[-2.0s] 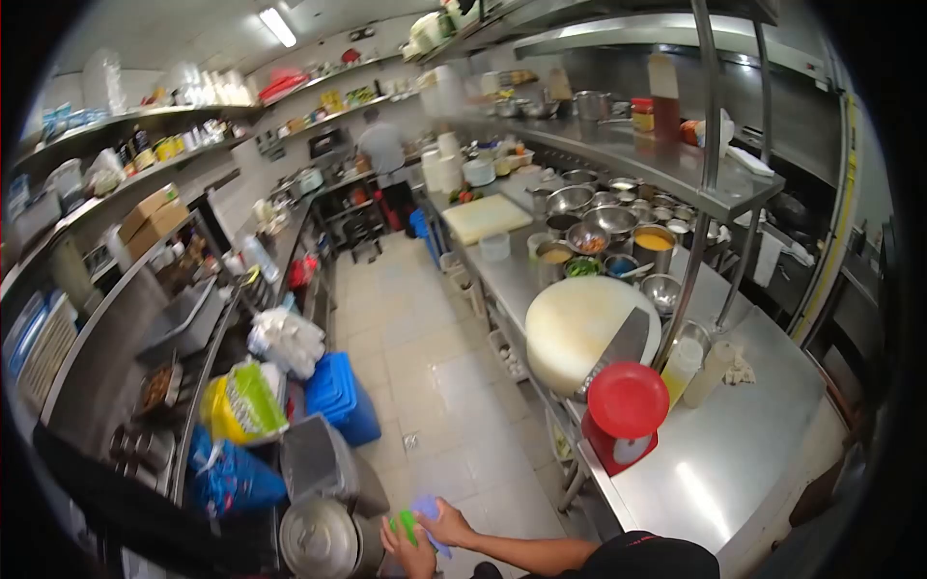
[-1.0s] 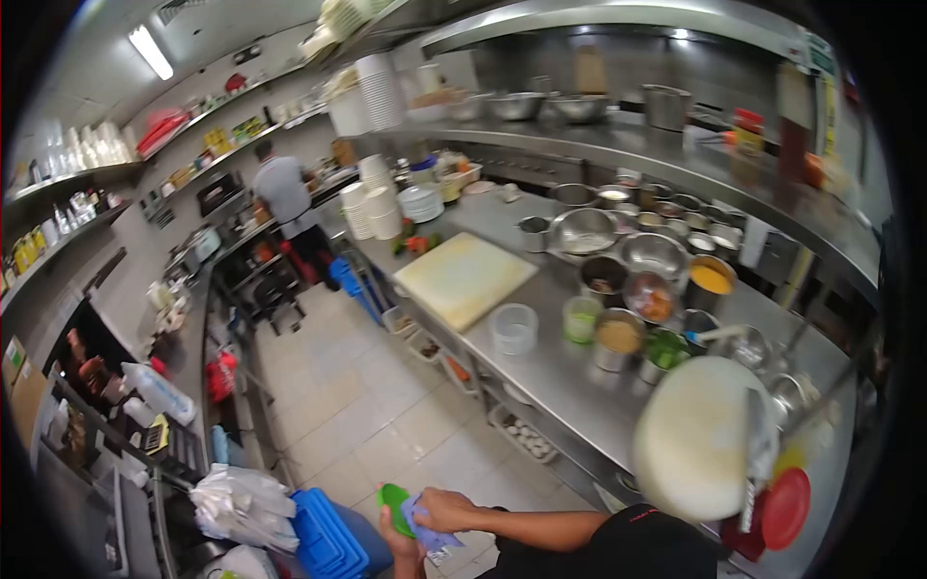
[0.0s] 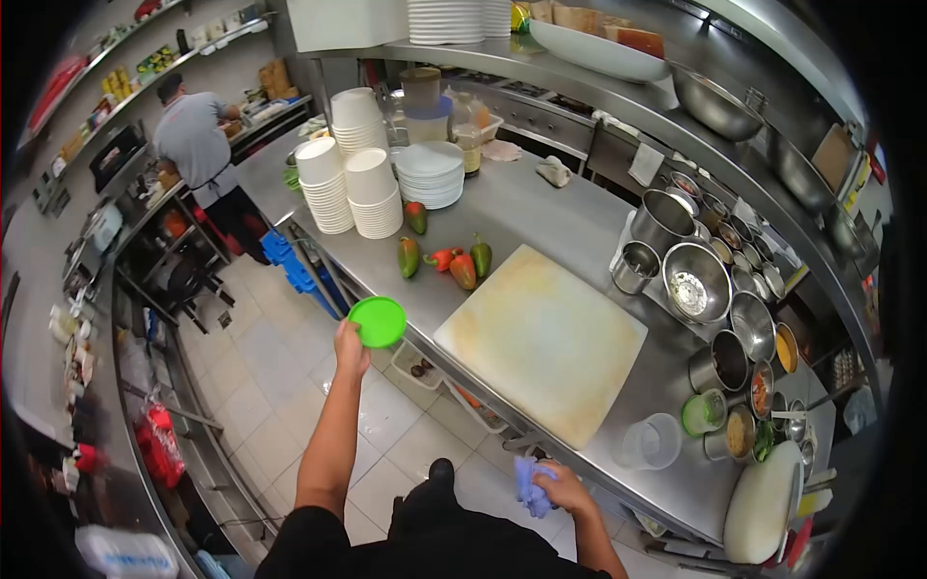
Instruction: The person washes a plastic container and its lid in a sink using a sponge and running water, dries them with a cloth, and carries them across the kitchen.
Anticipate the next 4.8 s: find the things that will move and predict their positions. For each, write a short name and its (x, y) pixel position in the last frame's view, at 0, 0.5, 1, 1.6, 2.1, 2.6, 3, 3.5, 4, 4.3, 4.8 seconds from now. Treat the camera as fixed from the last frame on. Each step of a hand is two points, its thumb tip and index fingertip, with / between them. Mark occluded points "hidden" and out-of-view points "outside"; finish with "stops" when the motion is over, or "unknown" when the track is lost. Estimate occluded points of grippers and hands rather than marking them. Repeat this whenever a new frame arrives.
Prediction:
round green plastic lid: (377, 321) (404, 265) (396, 266) stops
purple cloth: (533, 486) (514, 501) (535, 541) (623, 574) (624, 577) outside outside outside outside outside (571, 578)
clear plastic container: (650, 441) (650, 441) (650, 441) (671, 469) outside outside outside outside outside outside outside
left hand: (357, 320)/(363, 308) (395, 265)/(384, 261) (411, 261)/(389, 248) (672, 497)/(667, 489) outside outside outside outside outside outside outside
right hand: (535, 477)/(532, 476) (518, 484)/(517, 481) (556, 530)/(552, 527) outside outside outside outside outside outside outside outside

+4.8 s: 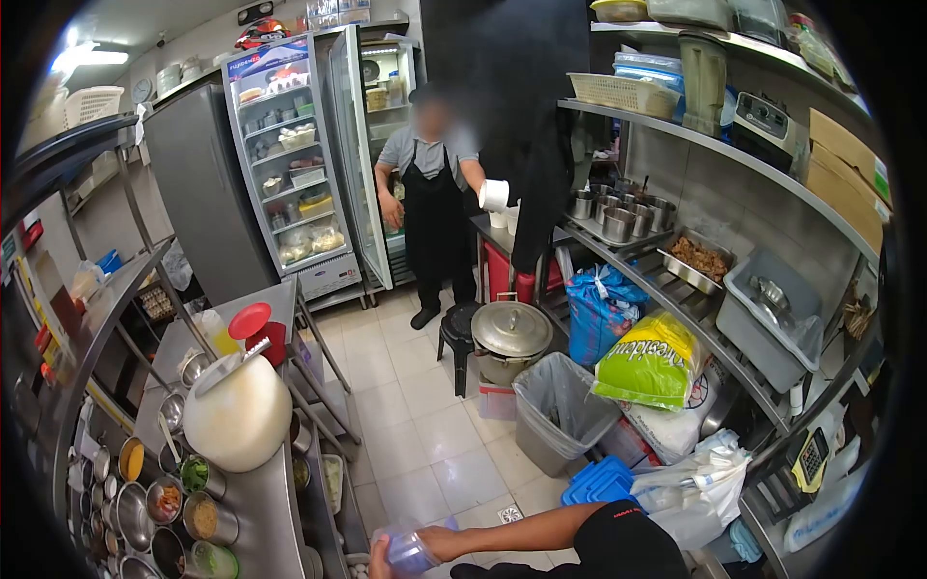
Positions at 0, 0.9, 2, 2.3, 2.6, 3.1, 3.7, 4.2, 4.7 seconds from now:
purple cloth: (414, 550) (419, 553) (279, 569) (277, 569) (277, 569) (277, 569) hidden hidden hidden
clear plastic container: (401, 551) (374, 554) outside outside outside (405, 555) (420, 444) (391, 334) (389, 314)
left hand: (383, 537)/(400, 529) (334, 553)/(346, 536) unknown
right hand: (418, 563)/(401, 551) (417, 558)/(406, 554) (274, 576)/(266, 566) outside outside (483, 546)/(474, 540) (436, 428)/(431, 426) (413, 338)/(413, 337) (400, 300)/(397, 301)

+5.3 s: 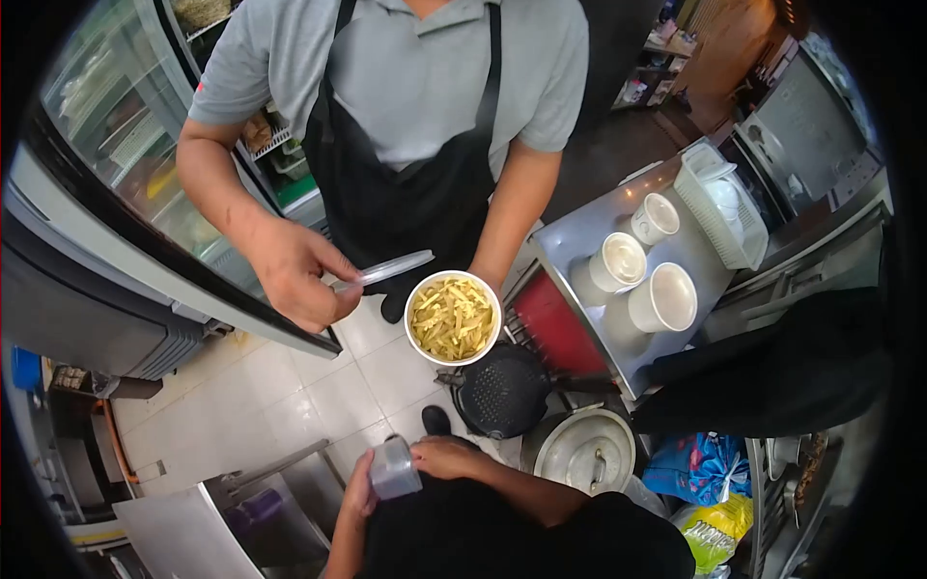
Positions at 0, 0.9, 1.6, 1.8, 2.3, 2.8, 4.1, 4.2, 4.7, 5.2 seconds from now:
clear plastic container: (392, 469) (377, 461) (410, 446) (419, 440) (427, 427) (461, 392) (459, 366) (459, 366) (495, 307) (573, 250)
white paper food tub with handwriting: (617, 263) (617, 263) (617, 263) (617, 263) (617, 263) (617, 264) (576, 324) (576, 324) (605, 333) (621, 369)
clear round tub lid: (624, 258) (624, 258) (624, 258) (624, 258) (624, 258) (624, 258) (607, 323) (606, 323) (618, 331) (634, 367)
left hand: (369, 451)/(390, 453) (350, 437)/(374, 444) (394, 417)/(413, 429) (405, 410)/(417, 420) (406, 398)/(424, 406) (457, 360)/(466, 377) (463, 332)/(462, 349) (461, 332)/(460, 350) (468, 270)/(494, 278) (550, 226)/(567, 228)
right hand: (414, 464)/(420, 459) (393, 458)/(395, 447) (459, 426)/(462, 416) (490, 405)/(493, 392) (640, 325)/(631, 320) (629, 277)/(622, 287) (612, 317)/(598, 310) (613, 318)/(600, 312) (643, 340)/(645, 330) (655, 381)/(649, 384)

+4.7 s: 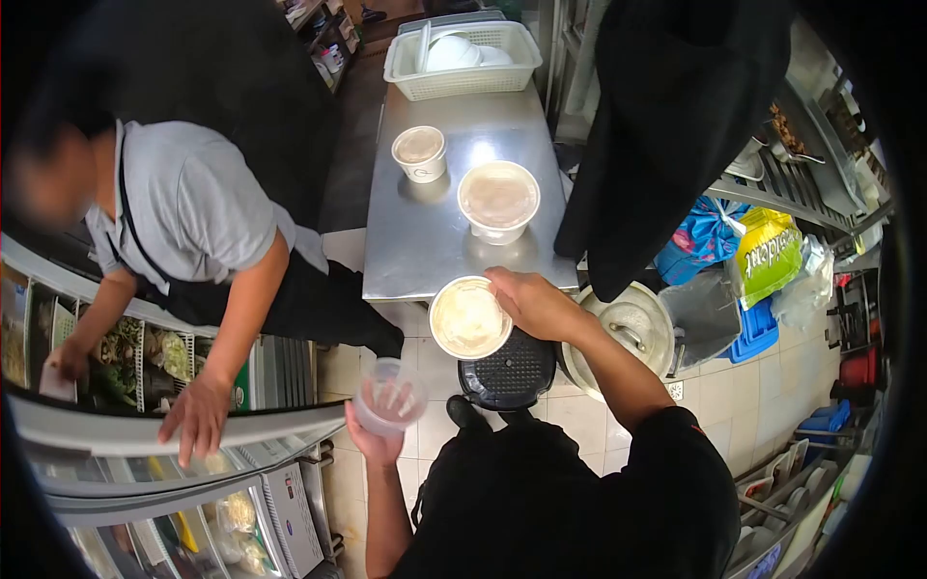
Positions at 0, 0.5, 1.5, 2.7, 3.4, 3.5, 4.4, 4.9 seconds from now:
clear plastic container: (390, 398) (388, 280) (426, 244) stops
white paper food tub with handwriting: (471, 318) (521, 313) (481, 366) (483, 370) (498, 433) (485, 442) (462, 550) (448, 552)
clear round tub lid: (471, 316) (523, 310) (482, 363) (510, 362) (503, 430) (488, 441) (469, 555) (453, 557)
left hand: (346, 403)/(369, 376) (351, 296)/(364, 272) (431, 344)/(472, 325) (436, 353)/(475, 333) (457, 434)/(487, 413) (445, 447)/(474, 427) (430, 556)/(449, 531) (413, 562)/(423, 533)
right hand: (497, 294)/(491, 279) (554, 293)/(554, 297) (485, 330)/(480, 324) (523, 316)/(518, 326) (493, 400)/(484, 397) (481, 413)/(474, 411) outside/(435, 555) outside/(418, 561)

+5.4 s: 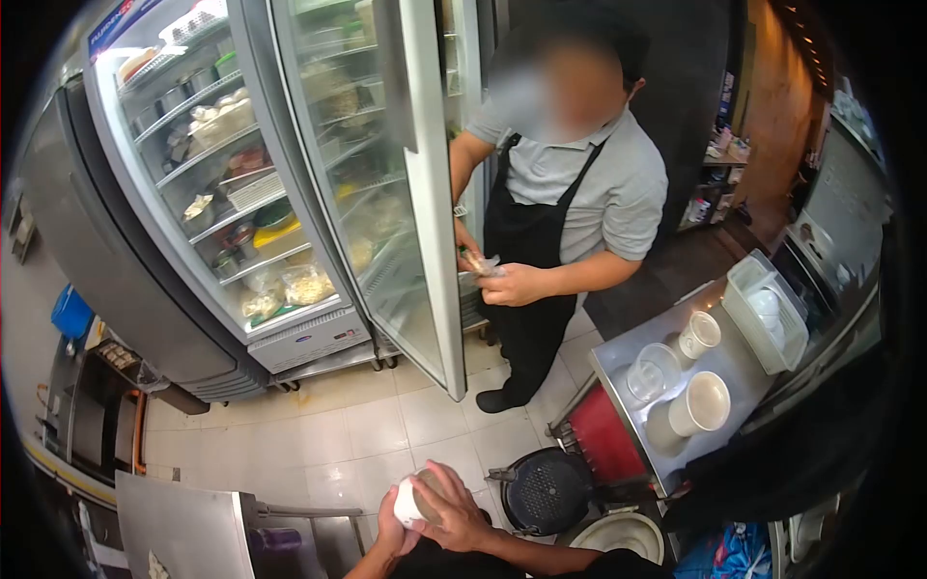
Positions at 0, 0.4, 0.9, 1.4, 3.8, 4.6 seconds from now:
white paper food tub with handwriting: (417, 502) (370, 549) outside outside hidden hidden
clear round tub lid: (429, 498) (368, 550) outside outside hidden hidden
left hand: (393, 489)/(418, 478) (336, 543)/(358, 526) outside outside unknown
right hand: (414, 521)/(415, 478) outside/(371, 543) outside outside unknown

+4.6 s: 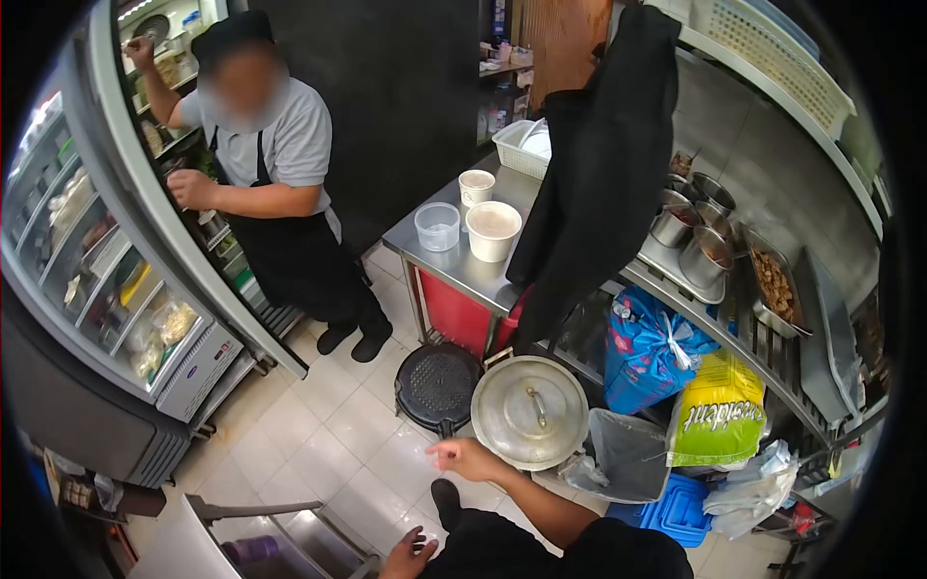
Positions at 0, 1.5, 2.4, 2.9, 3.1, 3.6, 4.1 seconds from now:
left hand: (435, 542)/(421, 528) (332, 387)/(330, 381) (354, 412)/(347, 408) (353, 418)/(349, 419) (341, 428)/(340, 435) (337, 505)/(344, 499) outside
right hand: (439, 462)/(430, 451) (472, 229)/(490, 222) (439, 277)/(446, 272) (410, 284)/(414, 281) (351, 339)/(353, 331) (301, 535)/(307, 536) outside

